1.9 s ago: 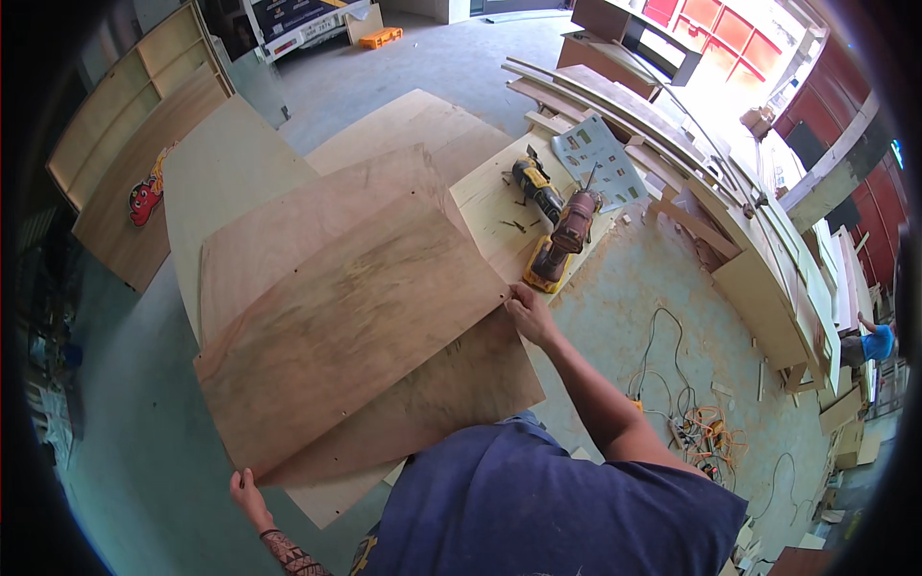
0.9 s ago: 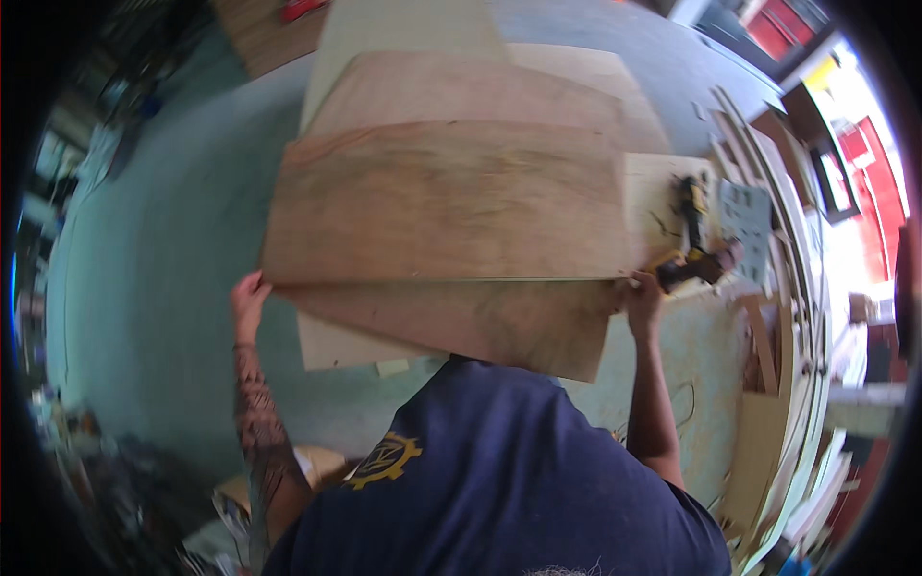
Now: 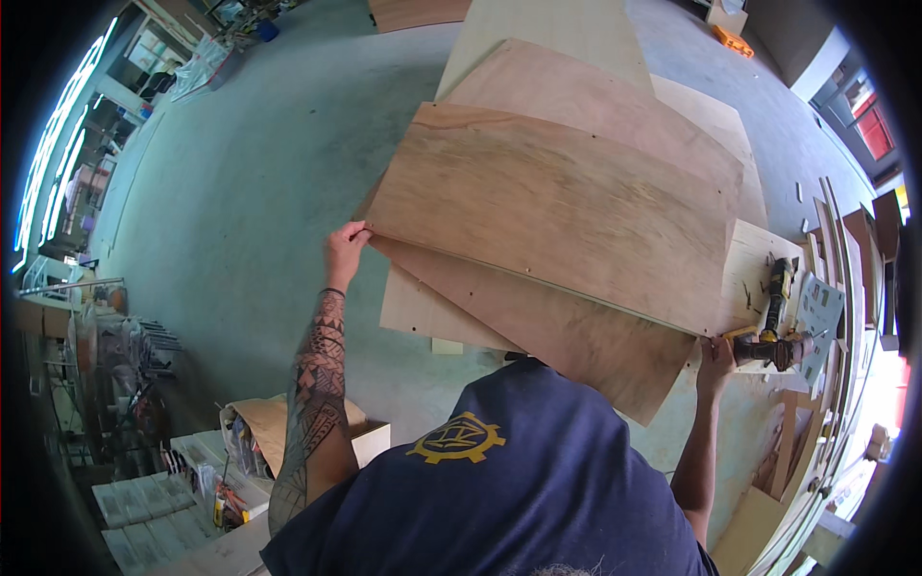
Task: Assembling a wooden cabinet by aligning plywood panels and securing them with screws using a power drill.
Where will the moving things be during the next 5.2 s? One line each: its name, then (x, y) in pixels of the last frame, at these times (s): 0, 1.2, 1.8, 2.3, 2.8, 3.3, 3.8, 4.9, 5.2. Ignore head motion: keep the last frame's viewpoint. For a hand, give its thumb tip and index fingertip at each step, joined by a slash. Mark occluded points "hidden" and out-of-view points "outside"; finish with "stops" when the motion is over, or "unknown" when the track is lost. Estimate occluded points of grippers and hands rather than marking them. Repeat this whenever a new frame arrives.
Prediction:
red and yellow cordless drill: (766, 351) (766, 351) (766, 351) (768, 350) (768, 382) (511, 331) (361, 329) (275, 261) (284, 230)
left hand: (367, 232)/(364, 223) (358, 231)/(355, 223) (363, 233)/(362, 227) (366, 224)/(354, 215) (714, 401)/(741, 353) (557, 351)/(580, 306) (365, 335)/(364, 329) (301, 250)/(291, 257) (309, 223)/(293, 234)
right hand: (706, 338)/(710, 343) (704, 341)/(707, 344) (749, 388)/(749, 385) (814, 341)/(801, 331) (799, 361)/(795, 347) (680, 268)/(679, 242) (485, 219)/(478, 207) (370, 231)/(362, 231) (383, 227)/(375, 229)

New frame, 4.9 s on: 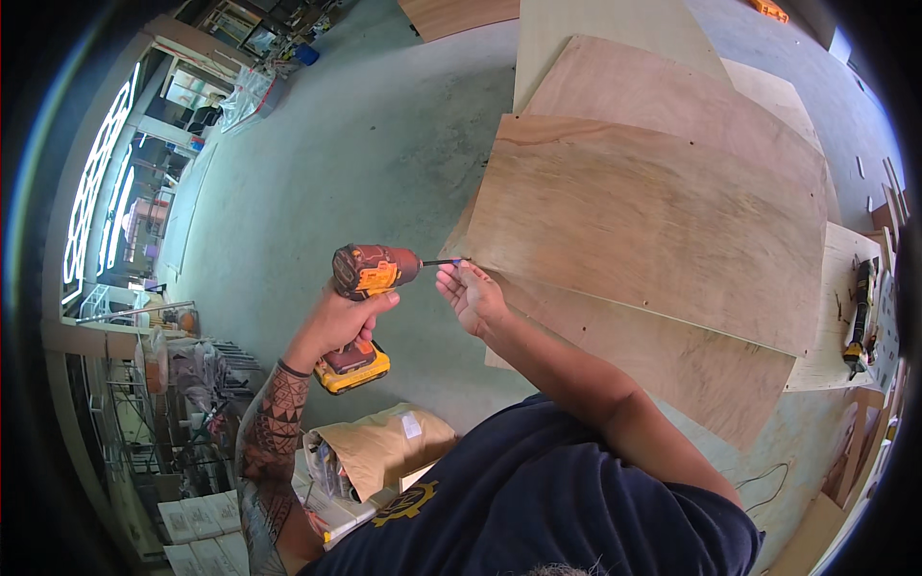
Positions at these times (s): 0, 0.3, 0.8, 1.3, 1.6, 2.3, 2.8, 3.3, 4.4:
red and yellow cordless drill: (363, 302) (369, 268) (374, 262) (376, 264) (382, 258) (606, 350) (735, 417) (754, 424) (767, 425)
left hand: (395, 297)/(384, 303) (401, 268)/(383, 279) (404, 271)/(390, 276) (403, 274)/(389, 281) (406, 258)/(390, 267) (625, 358)/(615, 344) (737, 432)/(722, 398) (780, 441)/(774, 403) (784, 443)/(774, 409)
right hand: (464, 261)/(455, 262) (481, 259)/(472, 262) (614, 243)/(620, 245) (610, 246)/(616, 248) (616, 248)/(616, 243) (825, 312)/(830, 308) (831, 300)/(831, 292) (805, 346)/(802, 329) (794, 349)/(786, 332)

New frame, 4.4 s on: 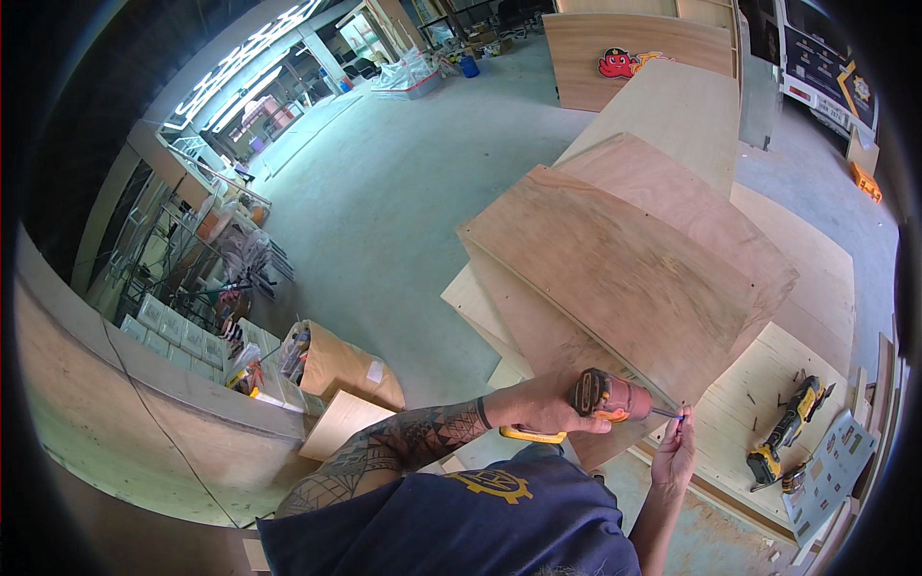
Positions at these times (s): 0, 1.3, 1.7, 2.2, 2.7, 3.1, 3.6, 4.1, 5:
red and yellow cordless drill: (594, 403) (602, 367) (644, 345) (673, 336) (671, 348) (652, 354) (491, 322) (447, 279) (504, 234)
left hand: (607, 433)/(612, 404) (613, 396)/(613, 370) (658, 378)/(649, 353) (678, 371)/(668, 348) (677, 380)/(671, 356) (655, 380)/(648, 361) (499, 337)/(510, 332) (455, 292)/(462, 288) (507, 252)/(519, 243)
right hand: (690, 422)/(689, 405) (670, 396)/(668, 390) (670, 393)/(666, 388) (684, 420)/(673, 420) (679, 422)/(674, 418) (689, 433)/(689, 426) (619, 357)/(616, 350) (552, 301)/(547, 297) (563, 317)/(550, 317)

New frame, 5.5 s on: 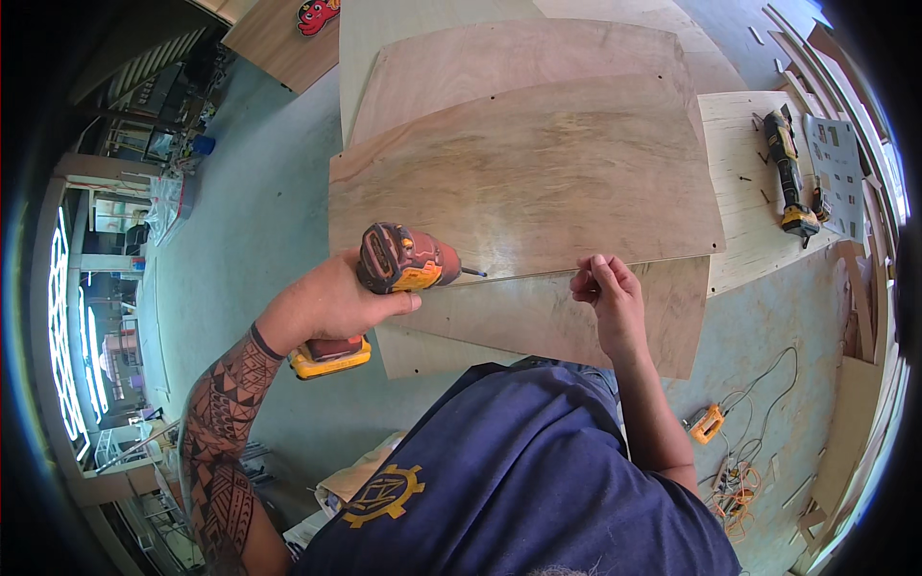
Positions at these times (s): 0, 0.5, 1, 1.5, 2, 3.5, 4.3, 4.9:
narrow plywood panel with edge battens: (516, 184) (516, 184) (516, 184) (516, 184) (501, 184) (514, 224) (525, 237) (740, 74)
red and yellow cordless drill: (386, 284) (373, 300) (774, 573) (849, 221) (810, 206) (778, 264) stops
left hand: (417, 304)/(409, 271) (412, 306)/(395, 296) (637, 379)/(668, 235) (512, 270)/(481, 223) (359, 273)/(330, 271) (343, 210)/(344, 219) (340, 227)/(339, 237) (468, 324)/(484, 326)
right hand: (600, 256)/(582, 266) (526, 313)/(518, 313) (568, 379)/(672, 215) (802, 195)/(801, 172) (765, 188)/(775, 172) (685, 244)/(719, 262) (721, 265)/(718, 274) unknown

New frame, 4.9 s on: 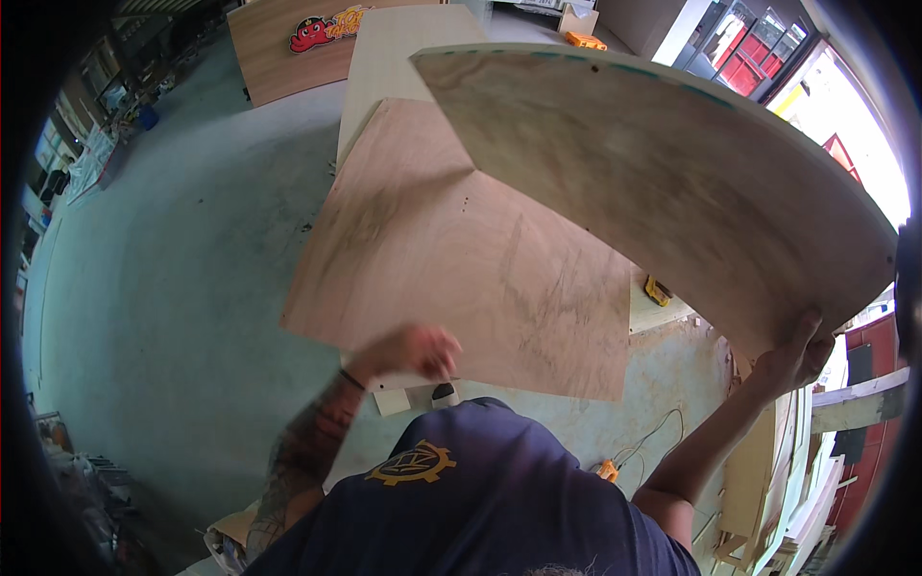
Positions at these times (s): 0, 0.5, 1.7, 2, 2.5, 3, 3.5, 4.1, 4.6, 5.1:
narrow plywood panel with edge battens: (677, 187) (744, 241) (658, 312) (616, 295) (543, 267) (544, 381) stops
large square plywood sheet: (464, 256) (464, 256) (377, 276) (339, 262) (287, 220) (317, 214) (394, 231) (437, 259) (459, 269) (462, 262)
left hand: (444, 344)/(451, 350) (516, 366)/(525, 371) (362, 411)/(371, 396) (244, 407)/(246, 394) (125, 325)/(134, 317) (181, 332)/(189, 323) (260, 364)/(260, 350) (294, 388)/(298, 377) (324, 388)/(336, 377) (365, 383)/(376, 375)
right hand: (814, 311)/(808, 322) (825, 343)/(816, 358) (679, 346)/(689, 334) (638, 340)/(634, 317) (586, 360)/(574, 336) (544, 317)/(528, 294) (551, 280)/(541, 274) (557, 360)/(540, 369) (576, 366)/(581, 356) (574, 369)/(578, 362)

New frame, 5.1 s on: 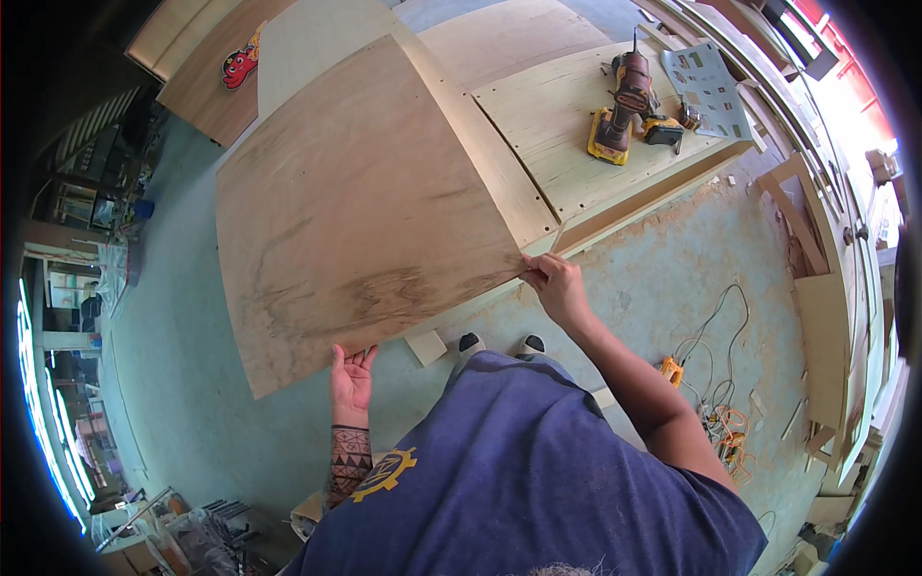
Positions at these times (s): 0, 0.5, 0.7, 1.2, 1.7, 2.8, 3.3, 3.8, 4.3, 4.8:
narrow plywood panel with edge battens: (342, 314) (342, 314) (354, 249) (389, 123) (383, 110) (382, 175) (377, 142) (376, 124) (392, 118) (388, 150)
large square plywood sheet: (360, 209) (316, 195) (310, 196) (320, 179) (328, 177) (314, 195) (317, 182) (312, 188) (324, 179) (334, 163)
left hand: (334, 346)/(347, 336) (292, 319)/(300, 315) (279, 312)/(288, 309) (287, 322)/(288, 321) (285, 322)/(284, 322) (287, 311)/(290, 310) (402, 304)/(375, 305) (411, 308)/(390, 317) (417, 317)/(396, 325) (356, 341)/(346, 341)
right hand: (523, 274)/(527, 264) (454, 299)/(459, 295) (421, 289)/(440, 285) (400, 86)/(422, 66) (397, 84)/(413, 54) (419, 102)/(428, 93) (420, 103)/(428, 83) (413, 56)/(429, 41) (418, 47)/(430, 33) (473, 62)/(492, 44)

